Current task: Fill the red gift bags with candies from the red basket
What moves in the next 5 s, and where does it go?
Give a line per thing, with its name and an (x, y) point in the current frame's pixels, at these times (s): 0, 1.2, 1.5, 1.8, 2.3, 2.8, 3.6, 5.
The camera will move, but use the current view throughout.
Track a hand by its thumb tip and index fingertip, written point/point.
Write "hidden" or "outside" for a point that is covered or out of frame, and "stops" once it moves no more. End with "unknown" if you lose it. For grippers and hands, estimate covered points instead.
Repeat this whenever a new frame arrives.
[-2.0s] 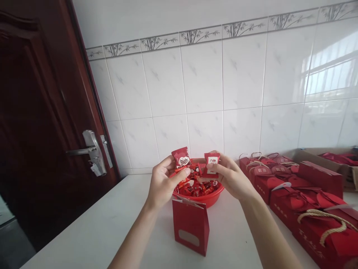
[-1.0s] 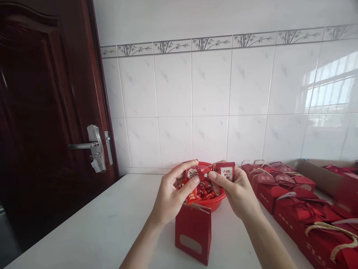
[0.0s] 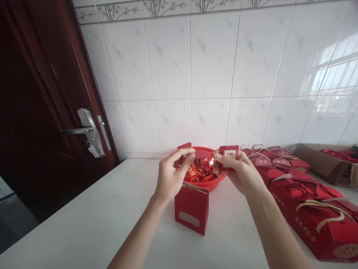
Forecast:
plain red gift bag with window: (191, 208) (198, 207) (195, 201) (193, 200) (196, 200) (202, 202) stops
bunch of red and orange wrapped candies: (187, 158) (184, 172) (183, 171) (182, 170) (184, 171) (190, 173) (191, 173) (185, 176)
red candy packets with white label: (228, 157) (204, 172) (200, 174) (200, 177) (206, 171) (202, 168) (206, 170) (199, 174)
left hand: (195, 155)/(195, 153) (190, 176)/(183, 185) (191, 176)/(185, 182) (190, 171)/(184, 181) (191, 172)/(189, 179) (197, 178)/(202, 176) (202, 183)/(203, 173) (197, 188)/(200, 180)
right hand: (214, 155)/(216, 164) (197, 173)/(198, 181) (201, 172)/(195, 179) (197, 178)/(195, 186) (199, 171)/(199, 174) (200, 167)/(197, 167) (205, 174)/(206, 175) (199, 173)/(194, 174)

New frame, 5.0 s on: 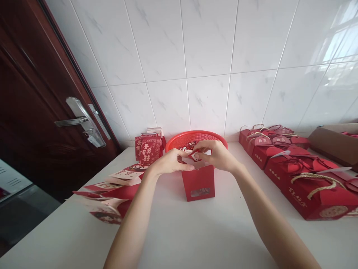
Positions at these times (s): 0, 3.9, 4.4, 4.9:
plain red gift bag with window: (199, 180) (331, 148) (323, 147) (323, 147)
right hand: (196, 155)/(191, 156) (336, 136)/(337, 141) unknown

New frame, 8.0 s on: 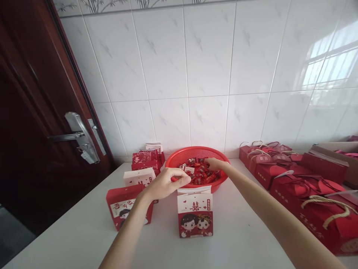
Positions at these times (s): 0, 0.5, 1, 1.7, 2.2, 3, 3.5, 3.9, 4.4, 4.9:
left hand: (192, 178)/(189, 187) (195, 174)/(194, 181) (196, 171)/(197, 173) (194, 163)/(195, 161) (190, 159)/(191, 157) stops
right hand: (204, 170)/(203, 167) (209, 180)/(201, 171) (200, 163)/(200, 164) (198, 159)/(199, 162) (196, 186)/(188, 173) (199, 190)/(196, 188) (197, 181)/(192, 181) (196, 166)/(193, 162) (195, 160)/(199, 154) (194, 162)/(197, 157)

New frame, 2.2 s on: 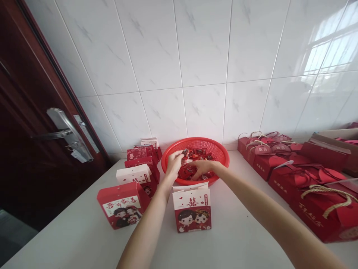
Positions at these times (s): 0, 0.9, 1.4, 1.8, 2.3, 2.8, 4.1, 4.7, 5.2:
bunch of dark red wrapped candies: (185, 155) (184, 154) (184, 153) (185, 154) (185, 155) (184, 156) (177, 154) (173, 153) (173, 153)
right hand: (193, 181)/(185, 168) (197, 184)/(193, 183) (194, 176)/(189, 176) (193, 161)/(189, 156) (191, 154)/(195, 148) (190, 157)/(193, 151) (207, 142)/(204, 144) (200, 148)/(202, 149) (187, 179)/(179, 181)

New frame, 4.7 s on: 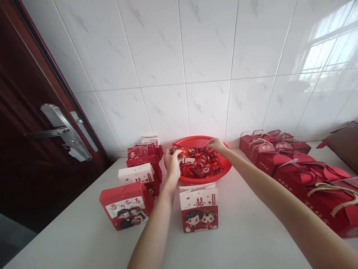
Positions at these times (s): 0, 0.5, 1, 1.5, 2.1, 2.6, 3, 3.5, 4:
right hand: (203, 146)/(205, 147) (191, 177)/(183, 179) (199, 160)/(200, 158) (201, 157)/(202, 157) (209, 162)/(205, 162) (211, 162)/(203, 161) unknown

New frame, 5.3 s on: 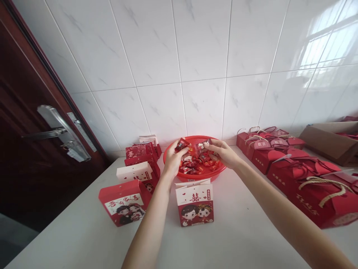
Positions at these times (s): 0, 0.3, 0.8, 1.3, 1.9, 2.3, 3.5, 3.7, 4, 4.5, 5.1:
red and cream gift bag with cartoon couple: (195, 204) (195, 204) (195, 204) (195, 204) (202, 208) (202, 207) (206, 208) (205, 208) (205, 208) (206, 207) (203, 203)
bunch of dark red wrapped candies: (182, 146) (184, 146) (175, 158) (183, 175) (188, 170) (188, 168) (188, 167) (188, 167) (189, 167) (191, 167) (189, 165)
dark red candy packets with white print: (204, 146) (205, 147) (212, 157) (210, 166) (209, 175) (203, 177) (201, 177) hidden hidden hidden hidden
left hand: (191, 147)/(187, 140) (197, 148)/(191, 138) (190, 162)/(186, 159) (195, 183)/(192, 181) (201, 178)/(195, 175) (200, 176)/(195, 174) (203, 176)/(196, 174) (199, 176)/(194, 172) (203, 175)/(193, 172) (201, 174)/(197, 162) (200, 170)/(194, 156)
right hand: (203, 146)/(205, 149) (204, 148)/(204, 150) (209, 164)/(208, 162) unknown

